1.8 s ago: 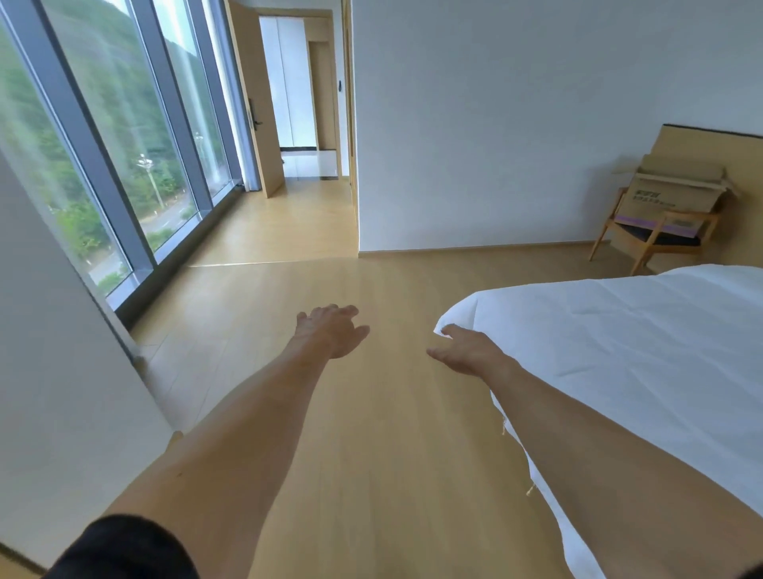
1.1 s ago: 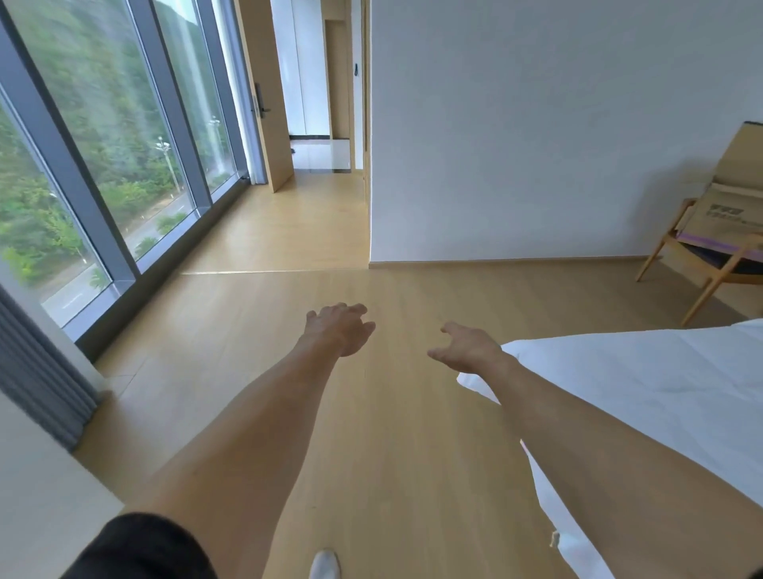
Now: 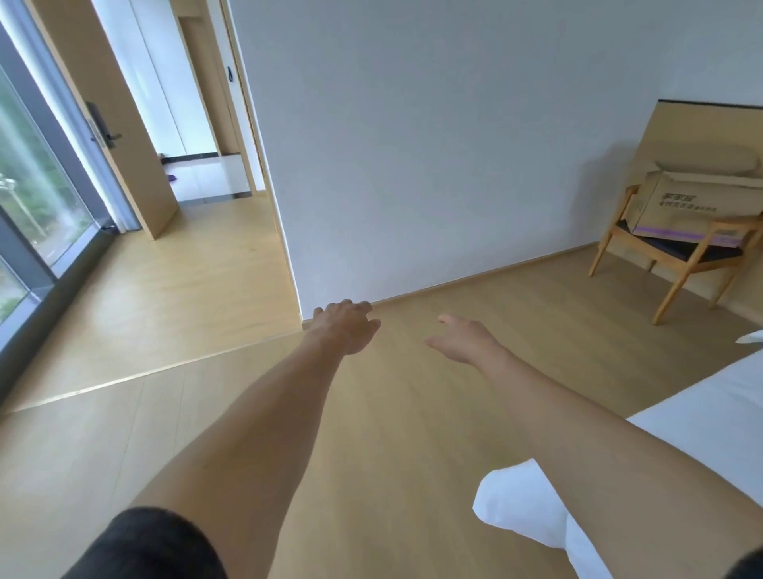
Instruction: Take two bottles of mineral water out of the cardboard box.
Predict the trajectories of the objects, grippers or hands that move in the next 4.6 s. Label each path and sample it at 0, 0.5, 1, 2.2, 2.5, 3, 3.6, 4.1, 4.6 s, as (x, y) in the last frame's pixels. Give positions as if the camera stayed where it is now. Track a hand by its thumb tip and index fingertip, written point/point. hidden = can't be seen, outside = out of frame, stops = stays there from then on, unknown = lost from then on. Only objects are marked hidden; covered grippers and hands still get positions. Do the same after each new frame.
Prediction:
left hand: (374, 317)/(366, 309) (431, 242)/(425, 242) (500, 200)/(496, 202) (665, 178)/(662, 178) (695, 175)/(694, 177) (728, 169)/(726, 172) (755, 152)/(752, 153) (728, 151)/(720, 153) (710, 163)/(703, 163)
right hand: (426, 337)/(440, 317) (471, 266)/(482, 258) (532, 222)/(551, 219) (692, 196)/(711, 197) (728, 185)/(747, 186) outside outside outside (746, 161)/(749, 163)

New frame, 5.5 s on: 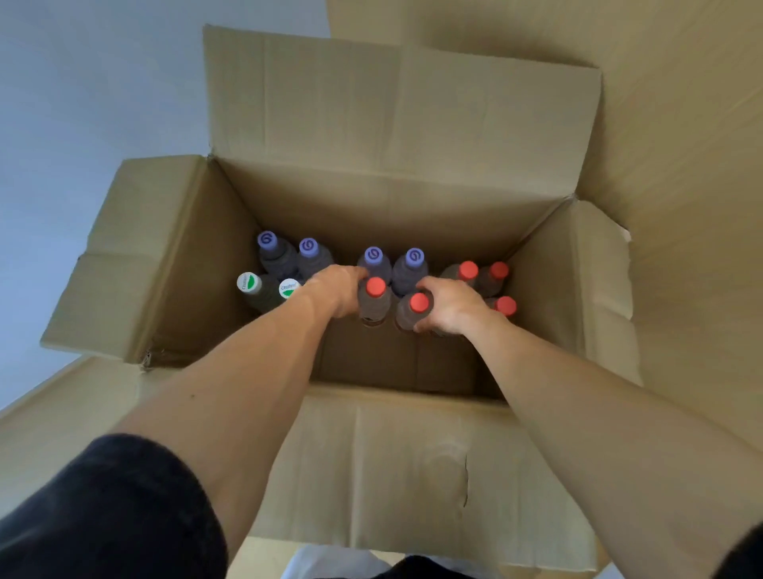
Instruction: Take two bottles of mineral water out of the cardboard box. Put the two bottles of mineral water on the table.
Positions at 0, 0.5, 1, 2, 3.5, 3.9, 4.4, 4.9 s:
red-capped water bottle with red label: (374, 304) (377, 301) (357, 288) (314, 266) outside hidden hidden hidden
red-capped water bottle with red label: (412, 313) (411, 308) (418, 298) (406, 273) outside outside hidden hidden
left hand: (359, 312)/(364, 278) (382, 307)/(370, 291) (373, 289)/(354, 270) (380, 165)/(369, 196) outside unknown
right hand: (412, 330)/(419, 292) (417, 314)/(418, 293) (426, 300)/(434, 285) (429, 129)/(405, 190) outside unknown

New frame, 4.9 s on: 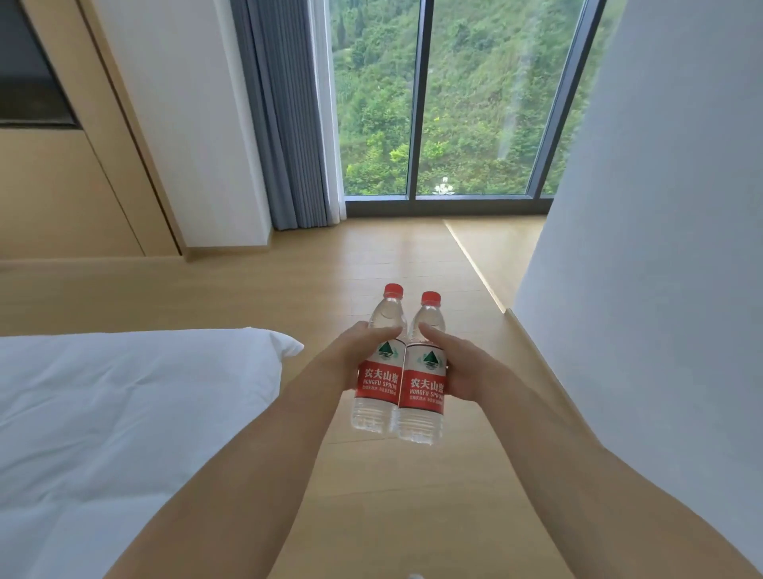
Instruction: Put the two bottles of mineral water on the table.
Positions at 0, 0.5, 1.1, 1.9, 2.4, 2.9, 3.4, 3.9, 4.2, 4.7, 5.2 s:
red-capped water bottle with red label: (381, 362) (392, 276) (369, 234) (295, 190) (258, 177) (201, 176) (124, 163) (53, 167) (11, 160) outside outside
red-capped water bottle with red label: (424, 371) (424, 278) (393, 232) (314, 190) (273, 174) (215, 172) (140, 160) (69, 163) (27, 158) outside outside
left hand: (405, 333)/(401, 338) (407, 249)/(388, 258) (379, 212)/(370, 224) (299, 175)/(299, 184) (260, 161)/(259, 173) (199, 160)/(202, 173) (122, 149)/(117, 159) (47, 152)/(42, 165) (6, 146)/(1, 159) outside outside
right hand: (414, 327)/(407, 346) (412, 244)/(403, 270) (383, 212)/(382, 227) (303, 174)/(304, 189) (260, 162)/(261, 178) (202, 160)/(204, 172) (125, 149)/(130, 162) (52, 151)/(54, 163) (8, 145)/(11, 158) outside outside

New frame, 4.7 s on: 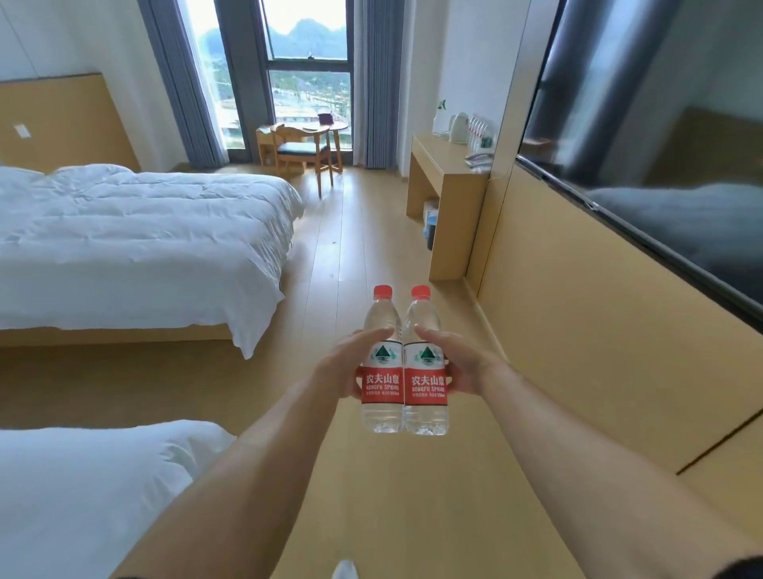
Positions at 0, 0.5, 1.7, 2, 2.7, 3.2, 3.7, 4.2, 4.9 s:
red-capped water bottle with red label: (383, 363) (360, 260) (339, 173) (332, 162) (336, 148) (347, 135) (371, 132) (392, 126) (427, 119)
red-capped water bottle with red label: (424, 364) (389, 261) (357, 176) (347, 165) (349, 151) (359, 138) (381, 135) (401, 129) (435, 121)
left hand: (400, 333)/(387, 344) (372, 235)/(369, 250) (347, 155)/(344, 170) (337, 147)/(337, 159) (341, 136)/(341, 146) (352, 124)/(351, 134) (376, 124)/(376, 132) (397, 118)/(398, 126) (433, 111)/(433, 117)
right hand: (411, 329)/(410, 345) (379, 235)/(379, 253) (350, 160)/(351, 174) (342, 151)/(342, 164) (345, 138)/(345, 150) (356, 127)/(355, 138) (379, 126)/(378, 135) (401, 120)/(400, 129) (434, 113)/(434, 120)

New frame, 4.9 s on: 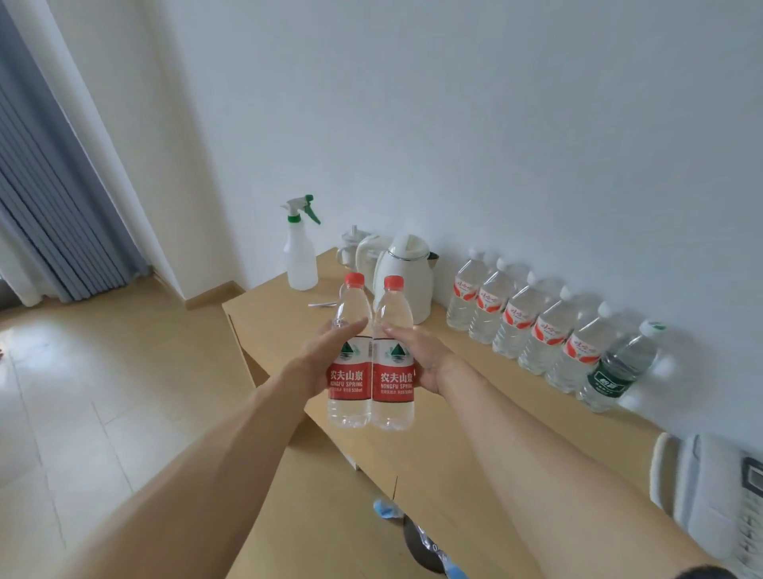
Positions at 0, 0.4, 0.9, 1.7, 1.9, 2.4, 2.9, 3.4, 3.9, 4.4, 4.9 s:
red-capped water bottle with red label: (351, 355) (423, 320) (448, 299) (445, 305) (445, 306) (444, 301) (451, 295) stops
red-capped water bottle with red label: (393, 357) (458, 331) (472, 313) (469, 315) (469, 316) (466, 314) (468, 313) (473, 302) stops
left hand: (371, 323)/(360, 325) (441, 302)/(440, 299) (462, 301)/(466, 289) (448, 313)/(457, 290) (448, 314)/(455, 293) (452, 299)/(455, 281) (458, 292)/(458, 274) stops
right hand: (377, 326)/(372, 336) (448, 307)/(451, 314) (471, 299)/(490, 303) (460, 321)/(485, 311) (460, 324)/(490, 308) (466, 321)/(492, 308) (469, 320)/(495, 308) (475, 308)/(495, 299) stops

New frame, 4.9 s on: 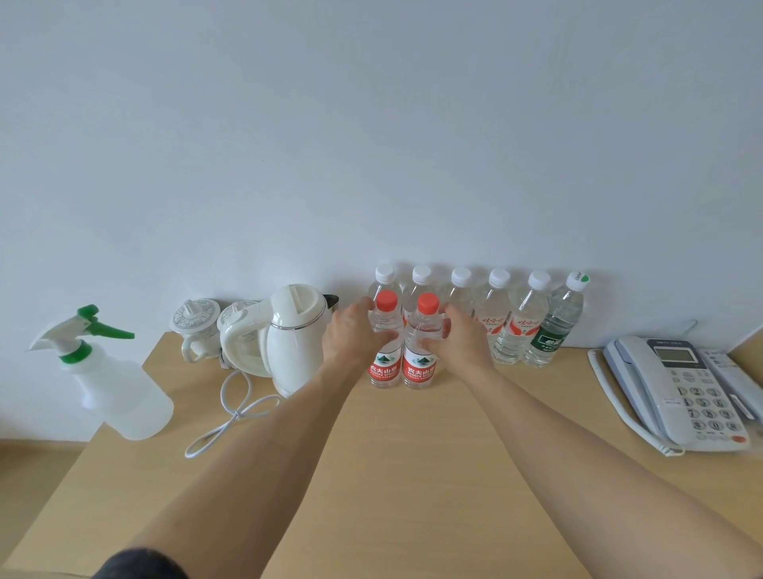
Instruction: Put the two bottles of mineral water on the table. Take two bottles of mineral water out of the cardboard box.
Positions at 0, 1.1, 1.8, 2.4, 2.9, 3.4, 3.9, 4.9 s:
red-capped water bottle with red label: (385, 341) (383, 313) hidden hidden hidden hidden hidden hidden
left hand: (396, 332)/(373, 306) (546, 280)/(539, 258) outside unknown
right hand: (419, 339)/(434, 315) (574, 331)/(586, 311) outside unknown

